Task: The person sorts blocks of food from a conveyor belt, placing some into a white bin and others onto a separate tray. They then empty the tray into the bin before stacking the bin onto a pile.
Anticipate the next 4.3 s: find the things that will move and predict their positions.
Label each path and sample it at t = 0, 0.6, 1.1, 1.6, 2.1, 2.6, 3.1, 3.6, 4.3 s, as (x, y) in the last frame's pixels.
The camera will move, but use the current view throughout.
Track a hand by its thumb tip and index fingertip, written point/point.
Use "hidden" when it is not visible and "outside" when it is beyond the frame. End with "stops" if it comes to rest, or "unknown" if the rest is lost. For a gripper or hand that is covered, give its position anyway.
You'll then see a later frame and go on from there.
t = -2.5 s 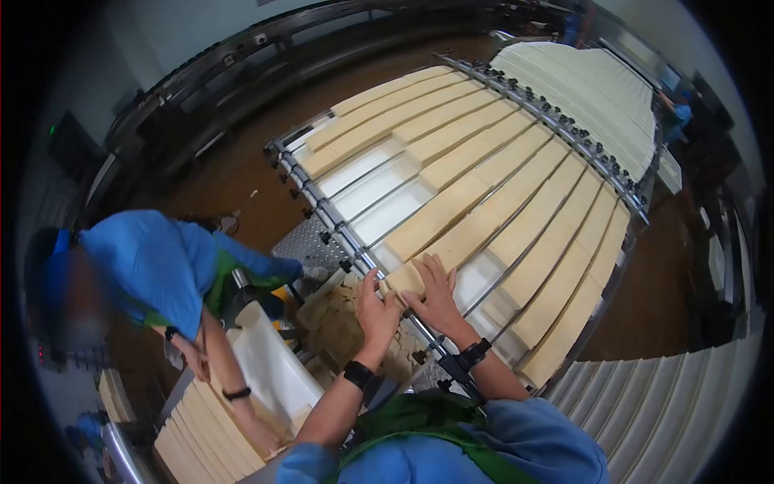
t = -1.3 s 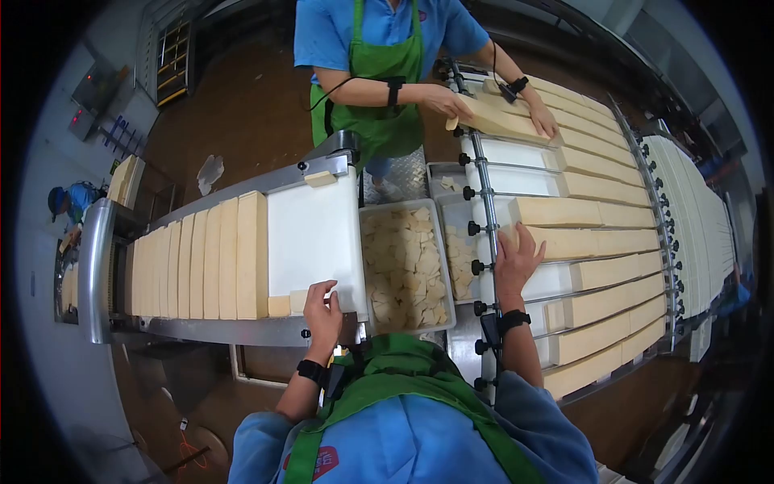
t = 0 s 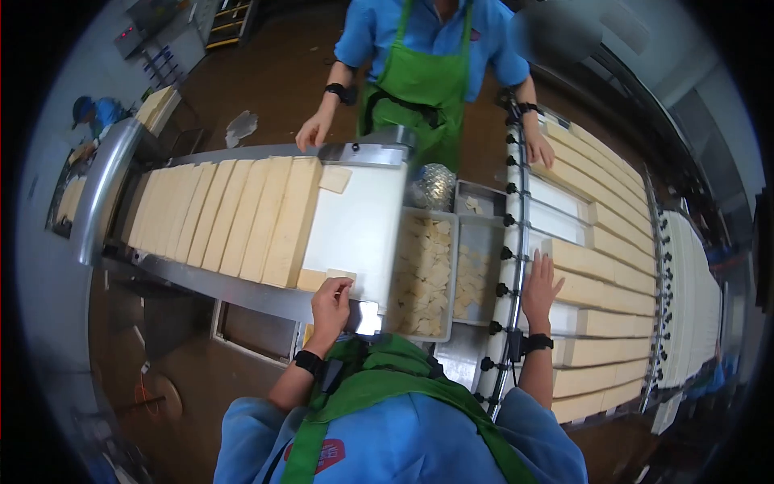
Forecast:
long beige food block: (266, 219) (266, 219) (266, 218) (266, 217) (323, 220) (460, 257) (560, 323) (597, 335) (596, 333)
left hand: (346, 288)/(349, 282) (269, 283)/(246, 278) (271, 273)/(245, 263) (279, 273)/(249, 259) (299, 269)/(276, 235) (379, 269)/(373, 237) (527, 325)/(542, 293) (540, 313)/(558, 299) (432, 292)/(433, 273)
right hand: (527, 278)/(539, 251) (316, 222)/(311, 197) (282, 182)/(288, 167) (278, 182)/(283, 166) (356, 193)/(375, 191) (484, 256)/(510, 254) (571, 311)/(579, 317) (528, 320)/(548, 308) (521, 316)/(527, 308)

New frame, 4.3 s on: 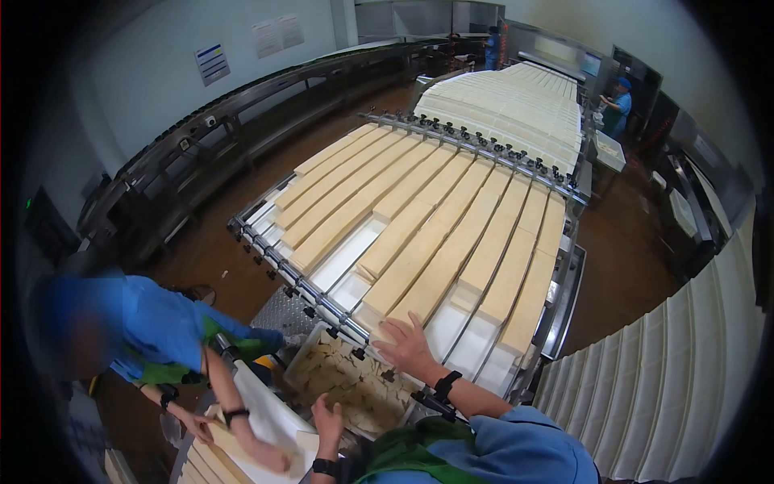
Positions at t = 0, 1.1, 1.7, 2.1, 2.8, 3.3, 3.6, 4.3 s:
long beige food block: outside outside outside outside (254, 459) (266, 454) (264, 453) (285, 432)
left hand: (336, 406)/(322, 395) (336, 444)/(332, 437) (324, 453)/(319, 445) (318, 461)/(313, 454) outside outside outside (271, 479)/(241, 473)
right hand: (382, 352)/(376, 345) (385, 348)/(374, 342) (384, 348)/(376, 343) (388, 345)/(369, 331) (229, 479)/(212, 471) (207, 451)/(198, 442) (207, 453)/(199, 440) (237, 412)/(244, 399)

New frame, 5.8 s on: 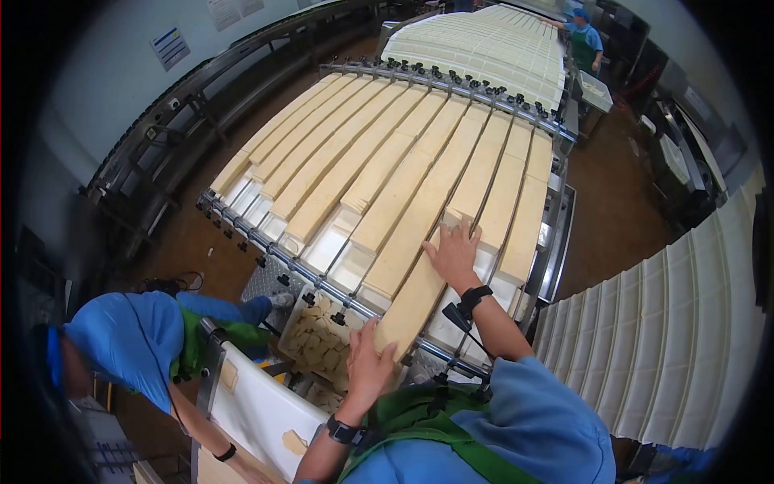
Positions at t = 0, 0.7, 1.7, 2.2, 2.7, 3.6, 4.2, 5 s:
long beige food block: (415, 300) (435, 272) (432, 268) (421, 269) (411, 270) hidden hidden hidden
long beige food block: (241, 475) (241, 475) (241, 475) (241, 475) (241, 475) (254, 448) (251, 449) (249, 427)
left hand: (392, 347)/(374, 319) (390, 339)/(390, 302) (331, 393)/(321, 384) (336, 401)/(330, 394) (287, 438)/(282, 430) (275, 476)/outside (278, 473)/outside (280, 461)/(253, 465)
right hand: (424, 244)/(446, 226) (404, 331)/(400, 303) (404, 334)/(388, 327) (406, 327)/(386, 321) (389, 333)/(368, 310) (212, 437)/(204, 429) (215, 432)/(207, 424) (230, 404)/(221, 387)

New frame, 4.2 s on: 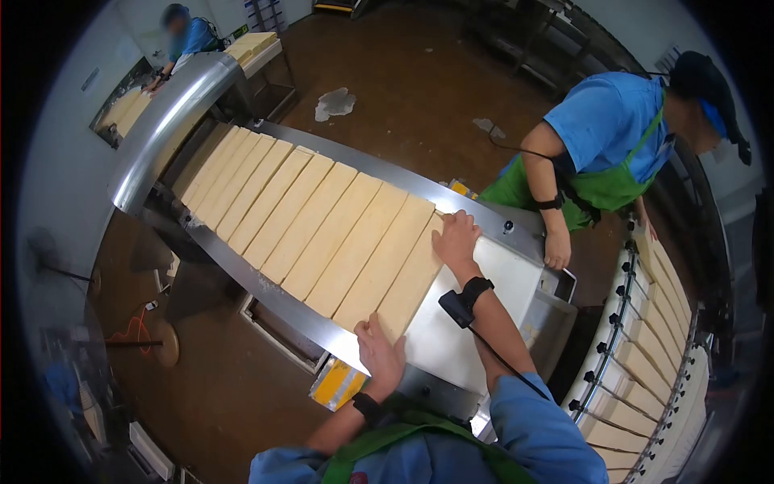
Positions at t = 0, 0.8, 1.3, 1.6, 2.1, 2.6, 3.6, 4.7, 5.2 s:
long beige food block: (410, 280) (465, 300) (478, 305) (538, 357) (580, 469) (568, 482) (573, 483) (601, 460) (601, 460)
small beige food offcut: hidden hidden hidden hidden hidden hidden (548, 478) (589, 386) (566, 310)
left hand: (402, 341)/(374, 313) (425, 347)/(412, 308) (436, 343)/(426, 307) (466, 356)/(478, 332) (548, 456)/(581, 445) outside/(562, 470) (548, 475)/(569, 461) (600, 379)/(601, 370) (577, 292)/(573, 289)
right hand: (436, 234)/(445, 222) (495, 282)/(513, 269) (505, 282)/(523, 271) (562, 359)/(584, 352) (587, 479)/(591, 482) (590, 477)/(590, 478) (543, 483)/(567, 481) (599, 383)/(596, 369) (573, 301)/(569, 294)

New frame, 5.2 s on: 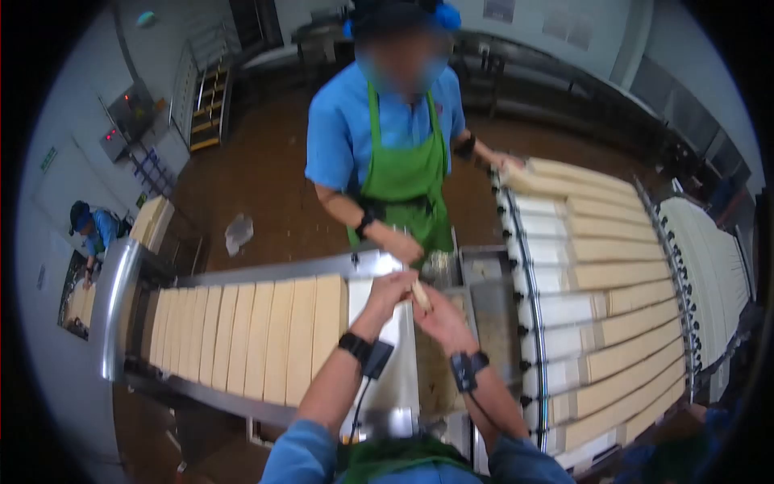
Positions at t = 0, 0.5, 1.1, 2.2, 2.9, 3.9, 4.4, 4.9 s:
long beige food block: (329, 333) (329, 333) (348, 340) (376, 340) (473, 346) (596, 449) (581, 462) (605, 452)
small beige food offcut: (420, 294) (448, 318) hidden hidden hidden hidden hidden hidden
left hand: (414, 274)/(416, 273) (413, 361)/(408, 345) (355, 398)/(321, 386) (385, 389)/(351, 365) (430, 380)/(410, 361) (538, 448)/(566, 428) outside/(559, 458) (556, 468)/(570, 448)
right hand: (423, 282)/(414, 280) (456, 319)/(454, 312) (341, 295)/(339, 279) (379, 293)/(392, 277) (507, 339)/(540, 319) (632, 447)/(643, 449) (617, 430)/(621, 433) (576, 463)/(597, 449)

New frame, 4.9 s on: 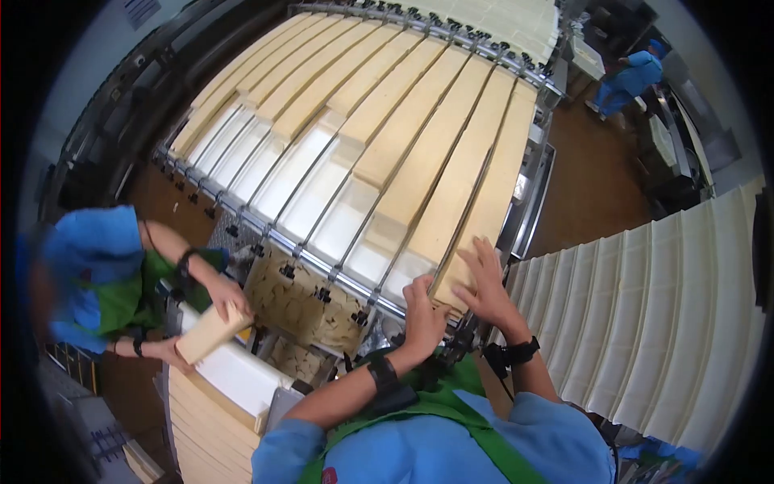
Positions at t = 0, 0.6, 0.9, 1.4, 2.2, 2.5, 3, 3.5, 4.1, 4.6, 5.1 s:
long beige food block: (476, 246) (450, 240) (453, 227) stops
long beige food block: (213, 419) (213, 419) (223, 383) (235, 371) (237, 350) (239, 346) (236, 329) (290, 185) (300, 177) (305, 172) (313, 162)
small beige food offcut: (443, 309) (286, 316) hidden hidden hidden hidden hidden hidden hidden hidden hidden
left hand: (445, 307)/(430, 279) (291, 325)/(270, 311) (244, 418)/(225, 429) (252, 422)/(235, 434) (244, 404)/(223, 417) (249, 394)/(226, 407) (244, 375)/(212, 380) (252, 229)/(223, 204) (273, 206)/(246, 179) (269, 194)/(243, 193) (272, 197)/(258, 200)
right hand: (456, 285)/(464, 251) (402, 289)/(384, 249) (225, 364)/(201, 351) (180, 374)/(168, 362) (182, 346)/(176, 329) (188, 339)/(180, 316) (184, 297)/(182, 273) (291, 131)/(310, 114) (301, 123)/(323, 102) (314, 114)/(330, 86) (325, 111)/(339, 96)

